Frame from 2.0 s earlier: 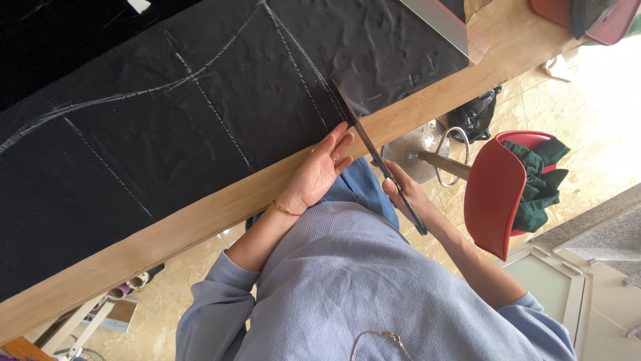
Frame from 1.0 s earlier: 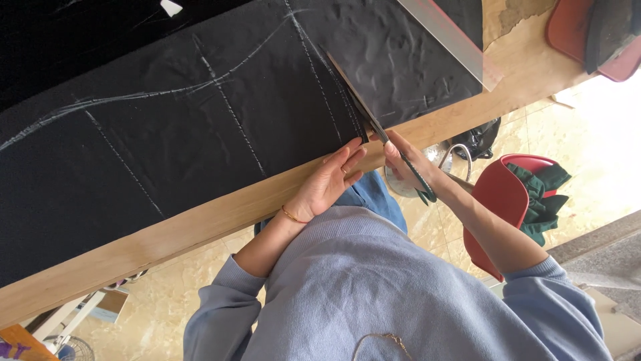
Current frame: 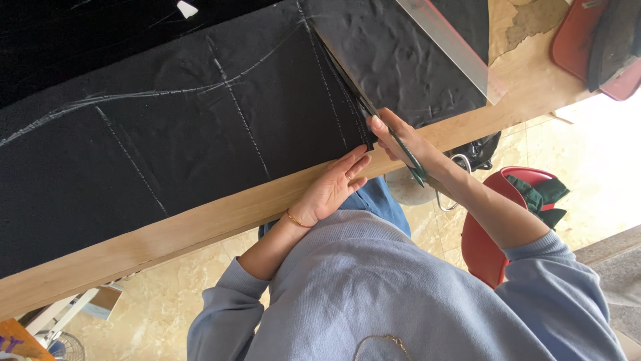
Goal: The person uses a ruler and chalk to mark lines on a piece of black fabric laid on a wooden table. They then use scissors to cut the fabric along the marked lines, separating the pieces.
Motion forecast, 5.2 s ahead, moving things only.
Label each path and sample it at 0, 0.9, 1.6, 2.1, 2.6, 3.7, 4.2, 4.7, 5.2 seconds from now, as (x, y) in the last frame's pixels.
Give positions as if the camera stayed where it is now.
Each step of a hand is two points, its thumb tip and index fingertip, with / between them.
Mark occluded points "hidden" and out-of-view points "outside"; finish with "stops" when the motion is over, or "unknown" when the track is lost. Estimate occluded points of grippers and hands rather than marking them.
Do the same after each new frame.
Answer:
large green-handled scissors: (369, 106) (378, 129) (358, 100) (355, 100) (368, 84) outside outside outside outside
chalk-marked black fabric panel: (142, 150) (143, 151) (143, 151) (146, 151) (167, 158) stops
left hand: (354, 157)/(364, 143) (269, 167)/(307, 149) (309, 171)/(339, 157) (309, 171)/(338, 156) (358, 163)/(367, 138) (367, 60)/(325, 31) stops
right hand: (370, 117)/(371, 132) (386, 139)/(376, 156) (360, 101)/(356, 122) (361, 101)/(356, 121) (377, 80)/(377, 122) outside outside outside outside

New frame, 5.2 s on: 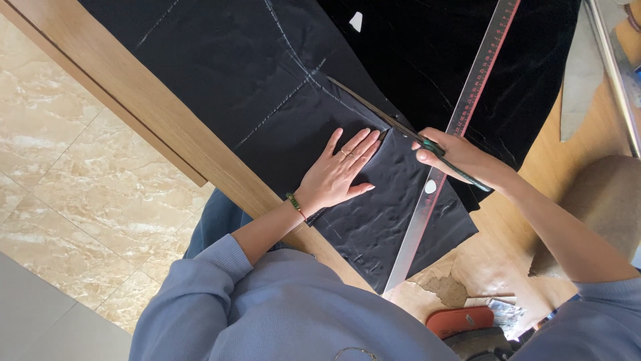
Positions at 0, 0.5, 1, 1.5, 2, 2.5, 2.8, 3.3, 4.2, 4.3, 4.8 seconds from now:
large green-handled scissors: (411, 135) (384, 128) (350, 112) (318, 77) (294, 31) (279, 9) outside outside outside outside outside
left hand: (373, 185)/(381, 142) (371, 186)/(377, 142) (352, 196)/(369, 154) (309, 180)/(333, 147) (307, 175)/(332, 144) (303, 172)/(328, 143) (300, 173)/(325, 145) (276, 90)/(287, 42) (249, 58)/outside (248, 58)/(255, 3) (240, 65)/(253, 10)
right hand: (411, 154)/(411, 150) (386, 144)/(387, 149) (345, 121)/(353, 134) (312, 88)/(322, 107) (282, 32)/(298, 69) (271, 6)/(289, 55) outside/(277, 21) outside outside outside outside

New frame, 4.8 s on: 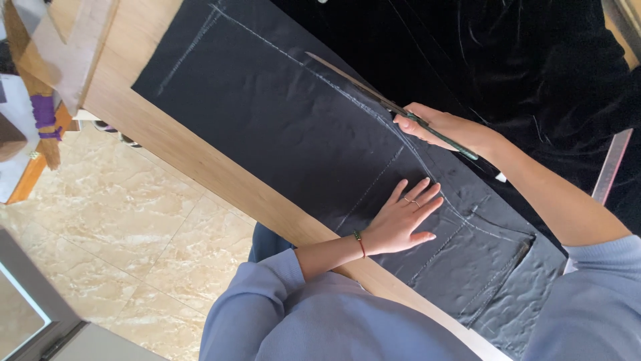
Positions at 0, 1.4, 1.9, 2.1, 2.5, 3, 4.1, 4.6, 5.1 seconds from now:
large green-handled scissors: (393, 106) (317, 55) (288, 35) (287, 36) (274, 29) (366, 37) (526, 228) (492, 251) (466, 207)
chalk-marked black fabric panel: (353, 170) (353, 170) (353, 170) (353, 170) (353, 170) (353, 170) (365, 241) (355, 252) (353, 251)
black velvet cloth: (506, 80) (506, 80) (506, 80) (506, 80) (506, 80) (521, 65) (589, 183) stops
left hand: (433, 235)/(444, 199) (361, 157)/(364, 125) (360, 157)/(364, 124) (360, 157)/(363, 125) (360, 157)/(362, 125) (360, 160)/(354, 122) (435, 210)/(445, 169) (399, 214)/(415, 197) (395, 213)/(415, 200)
right hand: (395, 118)/(401, 122) (316, 65)/(339, 85) (287, 47)/(315, 69) (286, 47)/(312, 70) (265, 38)/(296, 59) (369, 58)/(379, 47) (539, 246)/(509, 252) (511, 261)/(485, 270) (475, 225)/(458, 195)

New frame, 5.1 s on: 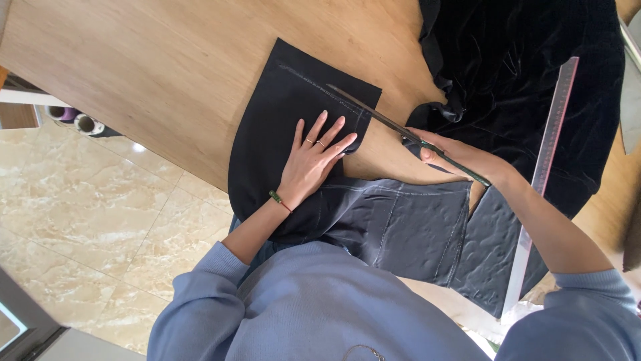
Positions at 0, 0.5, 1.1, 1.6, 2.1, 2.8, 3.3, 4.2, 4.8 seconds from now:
large green-handled scissors: (409, 134) (411, 131) (414, 133) (388, 114) (364, 97) (353, 87) (366, 98) (556, 296) (577, 279)
chalk-marked black fabric panel: (311, 206) (310, 204) (312, 205) (313, 207) (314, 207) (314, 207) (315, 206) (250, 119) (268, 127)
tapered black fabric strip: hidden hidden hidden hidden (327, 63) (327, 63) (339, 68) (328, 40) (328, 40)
left hand: (343, 154)/(359, 135) (343, 152)/(358, 135) (343, 152)/(359, 134) (345, 154)/(360, 136) (346, 154)/(360, 137) (345, 154)/(359, 137) (343, 151)/(356, 134) outside (337, 150)/(342, 116)
right hand: (415, 147)/(404, 127) (414, 145)/(405, 121) (421, 147)/(415, 135) (381, 127)/(376, 109) (366, 113)/(369, 94) (357, 104)/(358, 94) (365, 121)/(366, 101) (530, 300)/(551, 309) (559, 290)/(568, 289)

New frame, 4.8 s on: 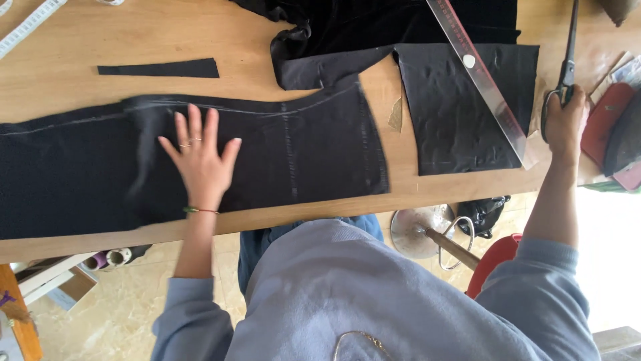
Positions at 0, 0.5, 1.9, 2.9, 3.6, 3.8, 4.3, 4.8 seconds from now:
large green-handled scissors: (567, 70) (389, 185) (286, 181) (334, 206) (341, 234) (341, 247) (325, 237) (326, 226)
chalk-marked black fabric panel: (170, 165) (97, 150) (77, 150) (66, 142) (87, 144) stops
left hand: (237, 140)/(213, 111) (271, 152)/(261, 119) (281, 149)/(289, 127) (276, 123)/(267, 89) (299, 174)/(308, 166) (311, 166)/(316, 162) (315, 173)/(315, 172) (313, 177)/(314, 177)
right hand: (555, 95)/(567, 86) (398, 202)/(389, 196) (289, 195)/(301, 177) (342, 228)/(333, 221) (354, 255)/(344, 235) (355, 274)/(341, 253) (327, 255)/(330, 240) (331, 250)/(330, 229)

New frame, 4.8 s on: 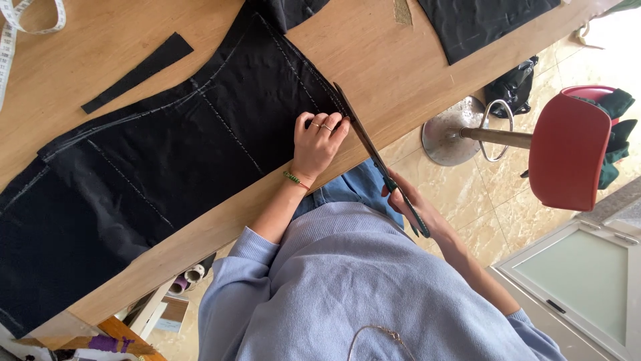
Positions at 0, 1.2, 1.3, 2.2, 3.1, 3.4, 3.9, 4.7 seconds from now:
large green-handled scissors: (381, 165) (381, 150) (381, 151) (407, 143) outside outside outside outside
chalk-marked black fabric panel: (122, 187) (121, 189) (121, 189) (123, 188) (157, 186) (203, 162) stops
left hand: (346, 122)/(346, 122) (345, 121)/(346, 122) (344, 120)/(345, 123) (353, 123)/(349, 120) (333, 112)/(306, 81) (378, 97)/(351, 63) (379, 69)/(368, 46) (218, 142)/(187, 138)
right hand: (394, 187)/(380, 168) (390, 172)/(381, 156) (389, 172)/(382, 154) (405, 157)/(404, 140) outside outside outside outside

